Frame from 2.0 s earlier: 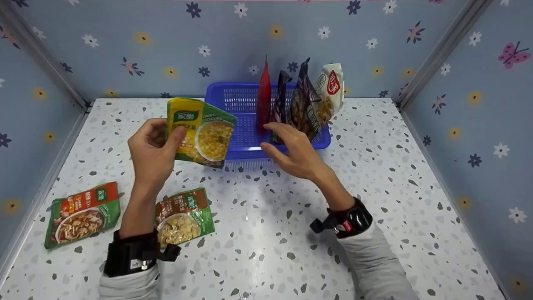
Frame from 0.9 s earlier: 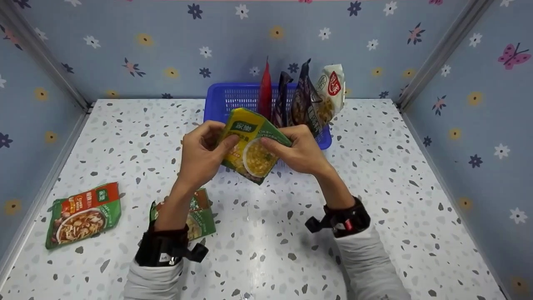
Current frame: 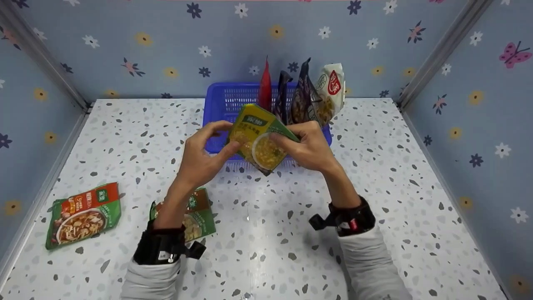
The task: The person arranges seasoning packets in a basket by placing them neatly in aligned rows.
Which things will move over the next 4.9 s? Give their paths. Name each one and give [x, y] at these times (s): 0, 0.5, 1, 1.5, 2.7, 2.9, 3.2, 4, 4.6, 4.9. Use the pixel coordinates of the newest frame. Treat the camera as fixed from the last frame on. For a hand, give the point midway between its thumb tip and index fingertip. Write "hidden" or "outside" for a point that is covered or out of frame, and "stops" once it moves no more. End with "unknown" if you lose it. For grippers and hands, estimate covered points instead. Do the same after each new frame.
yellow and green corn soup packet: [260, 139] [280, 119] [283, 115] [281, 114] [250, 114] [247, 115] [246, 119] [257, 118] stops
left hand: [230, 131] [228, 141] stops
right hand: [267, 137] [285, 119] [285, 118] [282, 116] [252, 117] [250, 119] [248, 123] [252, 123] [253, 131] [253, 138]

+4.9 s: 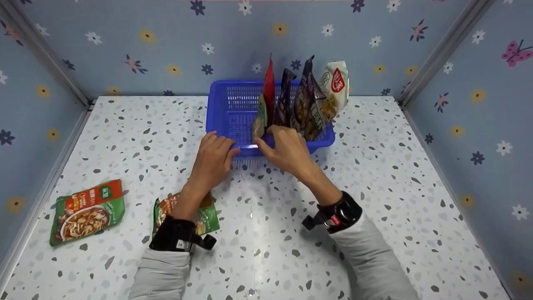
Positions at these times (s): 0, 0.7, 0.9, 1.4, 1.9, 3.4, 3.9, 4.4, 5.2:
brown and green mushroom soup packet: [199, 215] [199, 215] [199, 215] [199, 215] [199, 215] [185, 217] [188, 220] [201, 211] [242, 160]
left hand: [232, 143] [232, 143] [232, 143] [231, 144] [218, 144] [186, 198] [188, 198] [197, 191] [221, 140]
right hand: [257, 136] [261, 144] stops

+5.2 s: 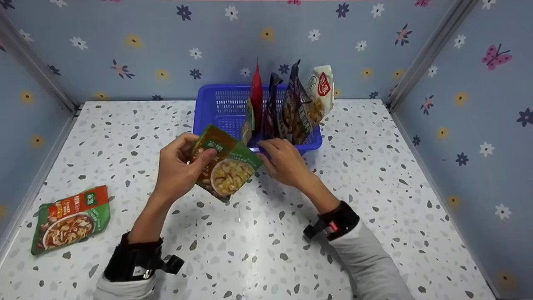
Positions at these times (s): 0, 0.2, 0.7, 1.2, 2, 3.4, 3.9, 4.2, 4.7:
brown and green mushroom soup packet: [225, 164] [228, 156] [226, 151] [239, 158] [244, 159] [258, 143] [264, 137] [268, 133] [264, 120]
left hand: [206, 144] [207, 137] [206, 133] [220, 140] [224, 144] [215, 146] stops
right hand: [252, 146] [253, 144] [254, 144] [249, 149] [252, 157] [265, 142] [273, 141] [277, 137] [270, 127]

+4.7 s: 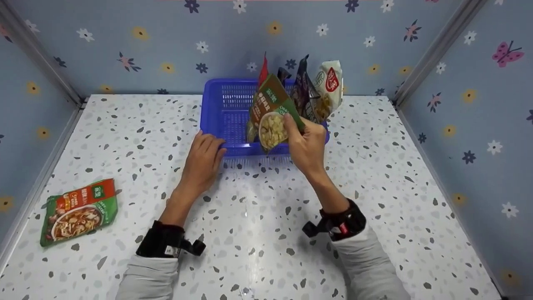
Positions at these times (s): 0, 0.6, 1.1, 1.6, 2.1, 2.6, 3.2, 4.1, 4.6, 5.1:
brown and green mushroom soup packet: [274, 114] [243, 104] [232, 108] [231, 111] [235, 112] [243, 120] stops
right hand: [279, 121] [246, 106] [228, 112] [228, 119] [232, 122] [241, 124] [250, 123] [262, 141] stops

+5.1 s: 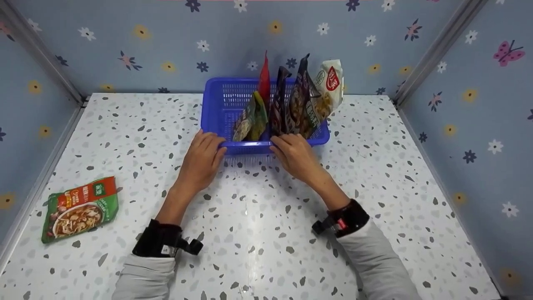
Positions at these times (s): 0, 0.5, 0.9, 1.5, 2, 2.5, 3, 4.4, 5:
red and green hot and sour soup packet: [80, 209] [80, 209] [80, 209] [87, 209] [87, 212] [88, 215] [118, 209] [250, 143] [262, 150]
left hand: [220, 140] [182, 144] [132, 154] [95, 177] [92, 188] [95, 188] [120, 183] [225, 125] [241, 132]
right hand: [264, 139] [264, 139] [264, 139] [264, 139] [264, 139] [264, 139] [264, 139] [276, 129] [272, 140]

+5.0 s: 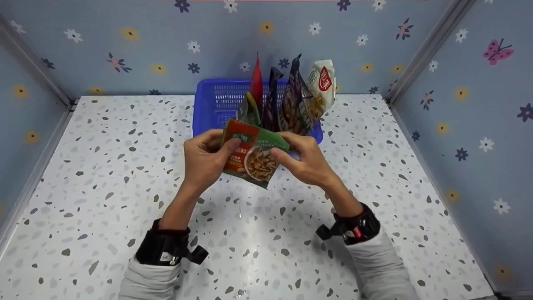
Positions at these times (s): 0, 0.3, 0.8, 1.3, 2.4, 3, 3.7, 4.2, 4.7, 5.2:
red and green hot and sour soup packet: [252, 154] [258, 157] [259, 159] [258, 162] [269, 153] [270, 153] [268, 130] [245, 107] [229, 111] [219, 115]
left hand: [232, 134] [238, 137] [239, 140] [241, 143] [214, 140] stops
right hand: [264, 142] [266, 150] [266, 155] [267, 159] [284, 153] [280, 151] [273, 132] [245, 105] [229, 113] [217, 121]

